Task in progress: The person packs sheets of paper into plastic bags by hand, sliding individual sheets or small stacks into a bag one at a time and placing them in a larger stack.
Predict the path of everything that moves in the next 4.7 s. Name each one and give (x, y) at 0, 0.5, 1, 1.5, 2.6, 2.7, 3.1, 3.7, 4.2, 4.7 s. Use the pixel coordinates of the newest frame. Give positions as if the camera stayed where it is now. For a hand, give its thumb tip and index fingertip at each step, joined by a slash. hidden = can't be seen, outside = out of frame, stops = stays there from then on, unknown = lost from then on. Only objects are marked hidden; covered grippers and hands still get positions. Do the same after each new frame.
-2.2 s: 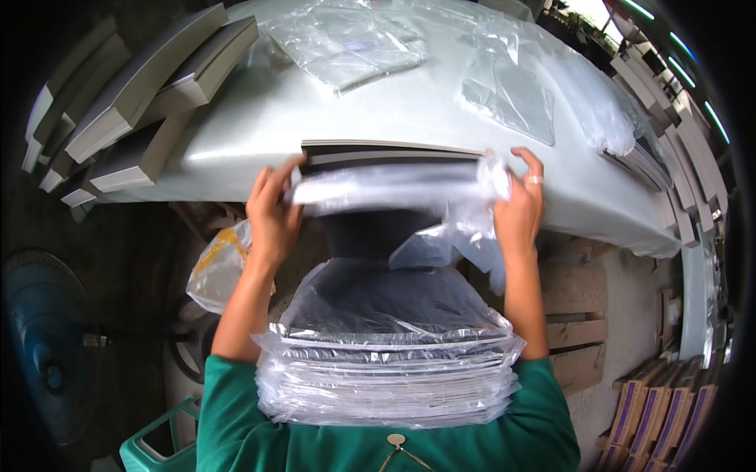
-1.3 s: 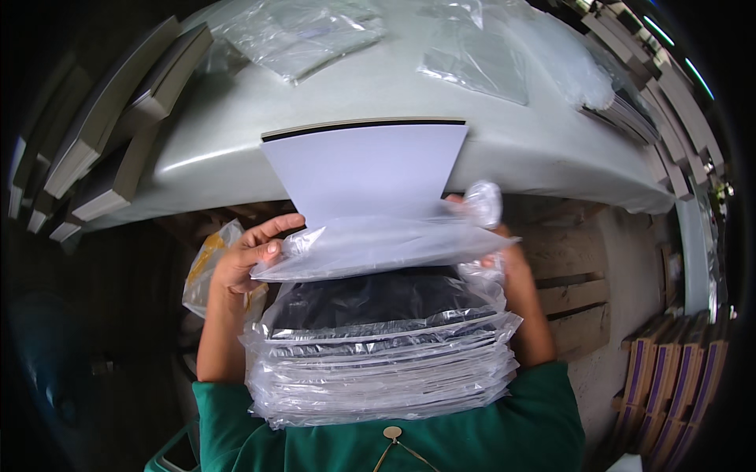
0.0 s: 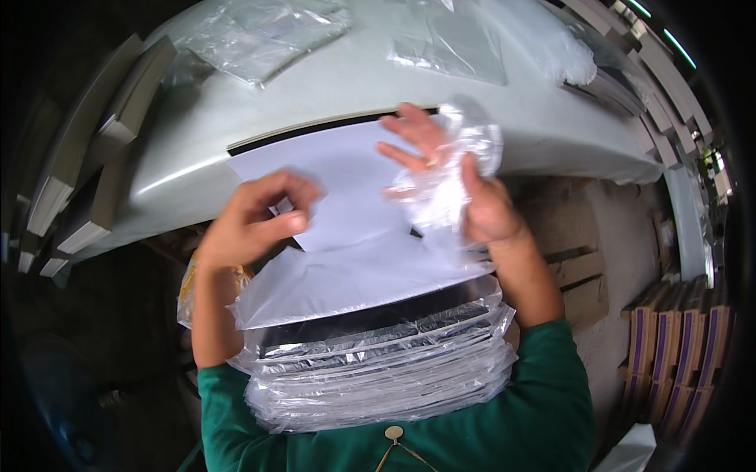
bunch of clear plastic bags: (455, 177) (399, 166) (408, 195) (433, 209) (464, 168) (514, 210) (442, 223) (424, 175) (370, 167) (354, 171)
black and white sheet: (348, 183) (348, 183) (348, 183) (348, 183) (337, 207) (352, 250) (370, 258) (328, 309) stops
clear plastic bag: hidden (354, 183) (356, 192) (336, 227) (333, 212) (352, 253) (370, 258) (328, 309) stops
clear plastic bag: hidden hidden hidden hidden hidden hidden hidden hidden (327, 179) (314, 192)
left hand: (314, 234)/(312, 203) (333, 175)/(337, 180) (324, 172)/(336, 178) (223, 207)/(255, 212) (232, 204)/(235, 208) (265, 251)/(267, 260) (295, 246)/(298, 244) (337, 197)/(338, 186) (305, 157)/(311, 168) (291, 163)/(305, 180)
right hand: (478, 152)/(408, 109) (382, 163)/(370, 155) (393, 175)/(375, 170) (428, 235)/(421, 227) (459, 161)/(453, 136) (481, 213)/(481, 191) (422, 233)/(416, 226) (442, 140)/(364, 113) (363, 142)/(351, 131) (347, 148)/(340, 141)

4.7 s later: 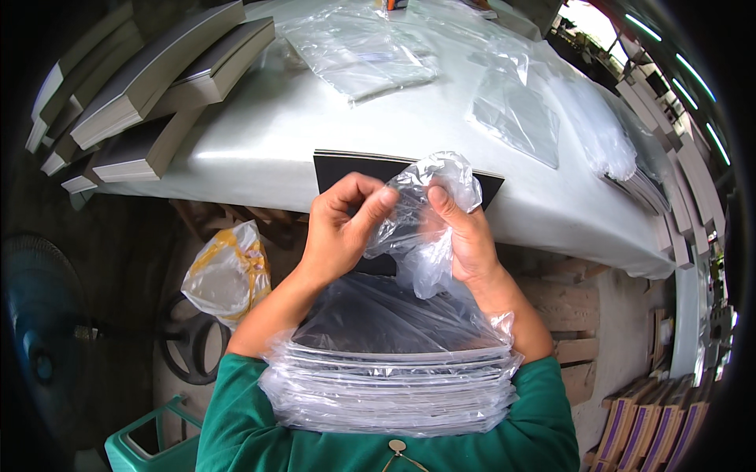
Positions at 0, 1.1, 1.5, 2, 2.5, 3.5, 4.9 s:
bunch of clear plastic bags: (435, 212) (524, 244) (497, 216) (516, 270) (477, 263) (405, 198) (454, 237)
black and white sheet: (384, 195) (384, 195) (394, 232) (397, 288) (391, 308) (394, 318) (394, 318)
clear plastic bag: (399, 218) (420, 261) (399, 195) (398, 286) (392, 309) (394, 318) (394, 318)
left hand: (388, 186)/(391, 205) (349, 244)/(364, 257) (305, 192)/(322, 157) (332, 265)/(339, 260) (328, 268)/(325, 269) (411, 239)/(403, 212) (423, 231)/(412, 220)
right hand: (436, 191)/(427, 182) (535, 263)/(501, 229) (507, 198)/(507, 181) (491, 297)/(487, 279) (465, 260)/(460, 261) (430, 204)/(412, 191) (464, 212)/(446, 195)

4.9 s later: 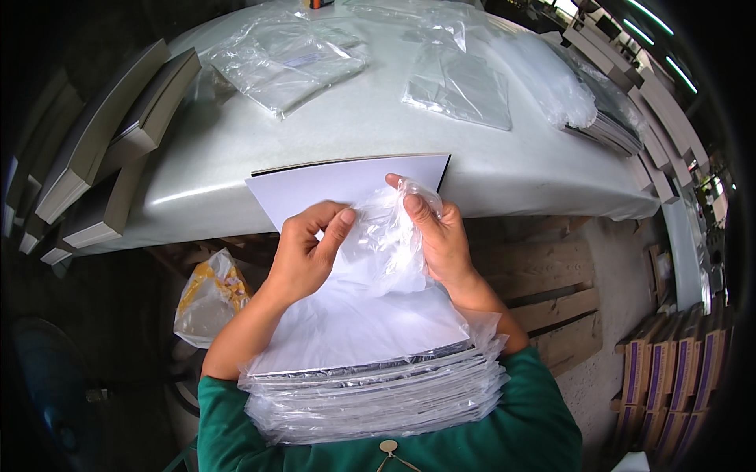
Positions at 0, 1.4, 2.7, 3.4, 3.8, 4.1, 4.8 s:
bunch of clear plastic bags: (402, 230) (395, 235) (495, 266) (499, 257) (430, 263) (459, 240) (371, 254)
black and white sheet: (348, 189) (348, 189) (348, 189) (366, 284) (369, 301) (356, 343) (356, 343)
clear plastic bag: (372, 234) (366, 242) (383, 281) (369, 286) (369, 301) (356, 343) (356, 343)
left hand: (367, 231)/(356, 221) (352, 225)/(350, 230) (280, 255)/(292, 264) (278, 291)/(278, 292) (303, 271)/(305, 271) (314, 263)/(313, 261) (350, 252)/(339, 234)
right hand: (405, 203)/(385, 189) (385, 208)/(385, 211) (479, 257)/(437, 234) (482, 260)/(477, 247) (424, 263)/(419, 262) (492, 194)/(445, 176) (373, 226)/(343, 189)

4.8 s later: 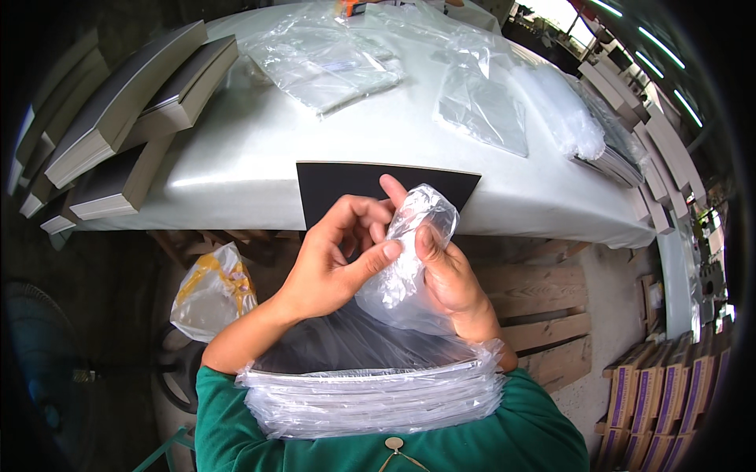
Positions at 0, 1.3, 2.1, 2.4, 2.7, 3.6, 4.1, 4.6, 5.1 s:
bunch of clear plastic bags: (411, 254) (405, 238) (447, 235) (499, 269) (496, 278) (510, 296) (454, 284) (445, 277) (445, 265)
black and white sheet: (372, 195) (372, 195) (372, 195) (372, 195) (372, 195) (391, 289) (358, 222) (367, 237) (375, 298)
clear plastic bag: hidden (399, 235) (428, 262) (435, 257) (428, 270) (396, 283) (358, 225) (367, 239) (375, 298)
left hand: (391, 250)/(382, 233) (398, 229)/(392, 209) (397, 289)/(394, 288) (340, 264)/(346, 265) (333, 267)/(351, 266) (312, 276)/(317, 269) (284, 258)/(296, 260) (292, 274)/(300, 266) (322, 276)/(323, 272)
right hand: (422, 228)/(387, 193) (419, 213)/(413, 212) (459, 221)/(464, 213) (501, 232)/(483, 231) (508, 244)/(475, 225) (496, 280)/(492, 267) (452, 263)/(442, 263) (448, 256)/(435, 265) (412, 275)/(411, 278)

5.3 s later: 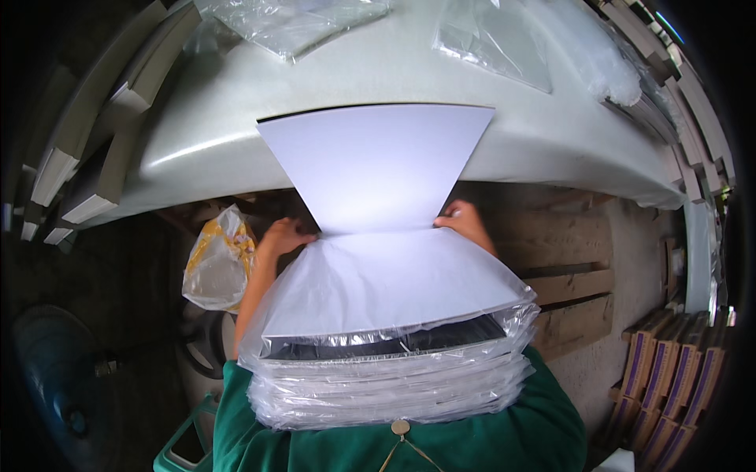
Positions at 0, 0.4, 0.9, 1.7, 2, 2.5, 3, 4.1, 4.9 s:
bunch of clear plastic bags: (452, 212) (441, 189) (443, 188) (409, 165) (406, 191) (416, 189) (410, 207) (459, 200) (475, 211)
black and white sheet: (384, 283) (390, 299) stops
clear plastic bag: (384, 283) (390, 299) stops
left hand: (317, 240)/(308, 229) (433, 231)/(431, 205) (414, 203)/(389, 116) (387, 168)/(386, 180) (386, 176)/(393, 179) (380, 175)/(381, 185) (384, 184)/(384, 196) (363, 170)/(359, 201) (361, 174)/(382, 187)
right hand: (439, 217)/(448, 210) (474, 108)/(415, 80) (430, 162)/(433, 155) (430, 184)/(410, 148) (424, 165)/(416, 158) (412, 183)/(407, 173) (420, 180)/(418, 179) (449, 194)/(443, 195) (456, 224)/(438, 206)

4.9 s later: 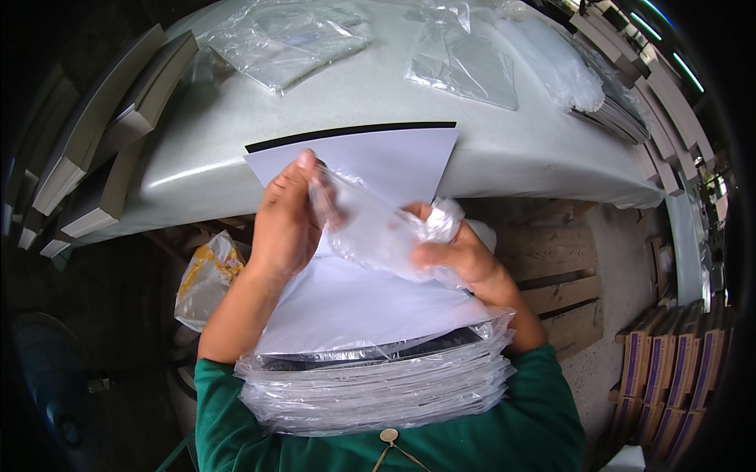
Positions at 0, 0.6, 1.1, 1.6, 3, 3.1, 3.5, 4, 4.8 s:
bunch of clear plastic bags: (443, 221) (504, 195) (492, 166) (466, 213) (442, 240) (440, 241) (434, 243) (432, 241) (389, 189)
black and white sheet: (366, 165) (366, 165) (366, 165) (366, 165) (382, 288) (411, 292) (387, 306) (368, 285) (369, 304)
clear plastic bag: (372, 230) (390, 198) (389, 212) (355, 228) (383, 288) (406, 293) (387, 304) (368, 285) (369, 304)
left hand: (340, 192)/(359, 204) (317, 195)/(323, 221) (299, 240)/(297, 253) (258, 222)/(279, 226) (299, 251)/(299, 252) (294, 257)/(295, 260) (328, 266)/(318, 262) (304, 252)/(305, 254) (372, 207)/(369, 195)
right hand: (426, 233)/(410, 219) (499, 192)/(468, 174) (474, 160)/(456, 163) (463, 231)/(441, 228) (432, 243)/(428, 238) (427, 244)/(426, 240) (427, 249)/(427, 244) (422, 244)/(423, 241) (386, 168)/(375, 168)

